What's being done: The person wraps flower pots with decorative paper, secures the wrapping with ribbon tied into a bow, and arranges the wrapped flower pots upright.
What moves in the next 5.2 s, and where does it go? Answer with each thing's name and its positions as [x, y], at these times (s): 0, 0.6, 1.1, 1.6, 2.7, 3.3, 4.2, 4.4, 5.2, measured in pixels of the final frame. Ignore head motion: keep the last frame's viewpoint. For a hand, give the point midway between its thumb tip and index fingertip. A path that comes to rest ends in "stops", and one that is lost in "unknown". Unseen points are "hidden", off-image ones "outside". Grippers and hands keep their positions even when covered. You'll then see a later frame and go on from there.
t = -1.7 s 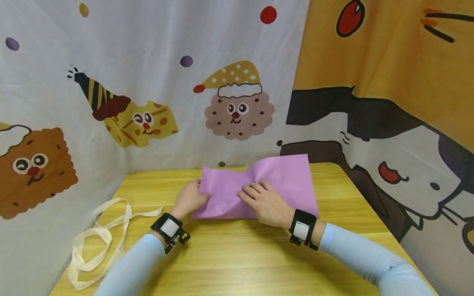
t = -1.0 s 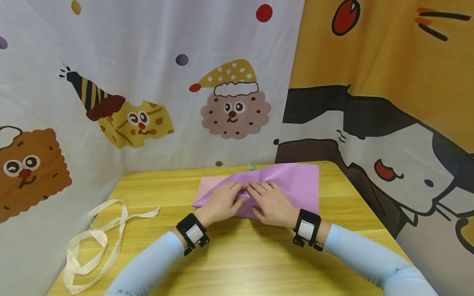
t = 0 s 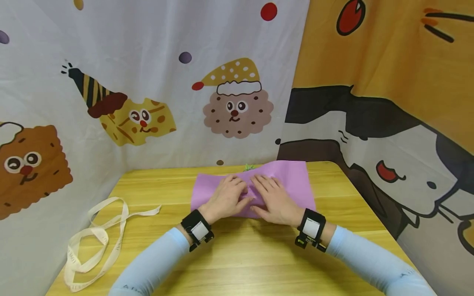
left hand: [252, 197] [254, 194] [254, 193] [255, 193] [202, 200] [208, 198] [211, 201] [211, 203] [215, 197]
right hand: [255, 192] [302, 185] [307, 193] [295, 185] [240, 203] [242, 207] [240, 207] [238, 208] [230, 212]

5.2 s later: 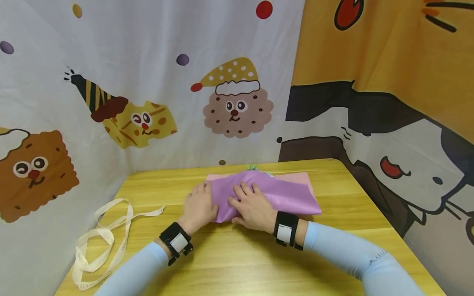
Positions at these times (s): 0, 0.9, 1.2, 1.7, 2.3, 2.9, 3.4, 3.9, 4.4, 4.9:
left hand: [216, 197] [231, 216] [240, 218] [237, 219] [239, 208] [233, 205] [221, 195] [212, 192] [203, 188] unknown
right hand: [232, 212] [231, 209] [231, 208] [233, 205] [235, 204] stops

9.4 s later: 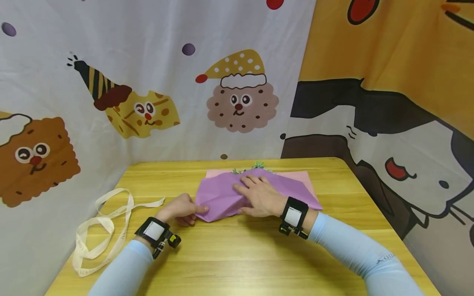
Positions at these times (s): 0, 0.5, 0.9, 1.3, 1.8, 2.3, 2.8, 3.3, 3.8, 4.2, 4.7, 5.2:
purple and pink wrapping paper: [257, 193] [258, 193] [257, 192] [258, 190] [259, 192] [261, 190] [260, 191] [261, 189] stops
left hand: [203, 215] [203, 210] [208, 194] [212, 194] [212, 202] [212, 200] [212, 198] [213, 198] [221, 192] [226, 193] [226, 191] [227, 187]
right hand: [238, 199] [237, 196] [239, 197] [241, 192] [244, 190] [244, 189] [244, 189] [241, 199] [239, 201] [239, 200] [242, 194] [247, 197]

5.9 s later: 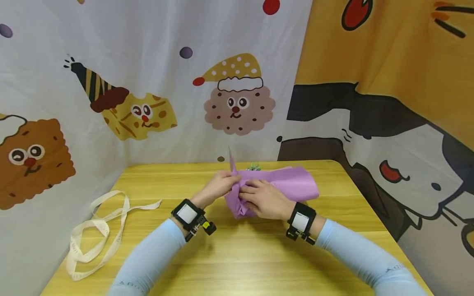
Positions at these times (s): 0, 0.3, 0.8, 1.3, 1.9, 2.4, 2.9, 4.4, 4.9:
left hand: [239, 182] [244, 179] [246, 181] [262, 188] [262, 202] [242, 215] [243, 216] [267, 189] [272, 194]
right hand: [242, 202] [247, 199] [253, 196] [262, 181] [262, 184] [262, 183] [259, 181] [308, 190] [311, 206]

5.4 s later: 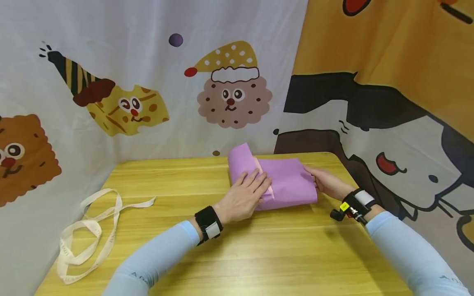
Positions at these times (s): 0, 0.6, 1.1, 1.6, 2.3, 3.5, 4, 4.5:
purple and pink wrapping paper: [270, 182] [269, 182] [267, 182] [263, 179] [258, 178] [262, 179] [261, 177] [254, 175]
left hand: [269, 190] [274, 196] [274, 195] [271, 194] [274, 197] stops
right hand: [301, 172] [290, 169] [293, 167] [293, 182] [276, 190] [295, 188] [290, 180] [273, 177]

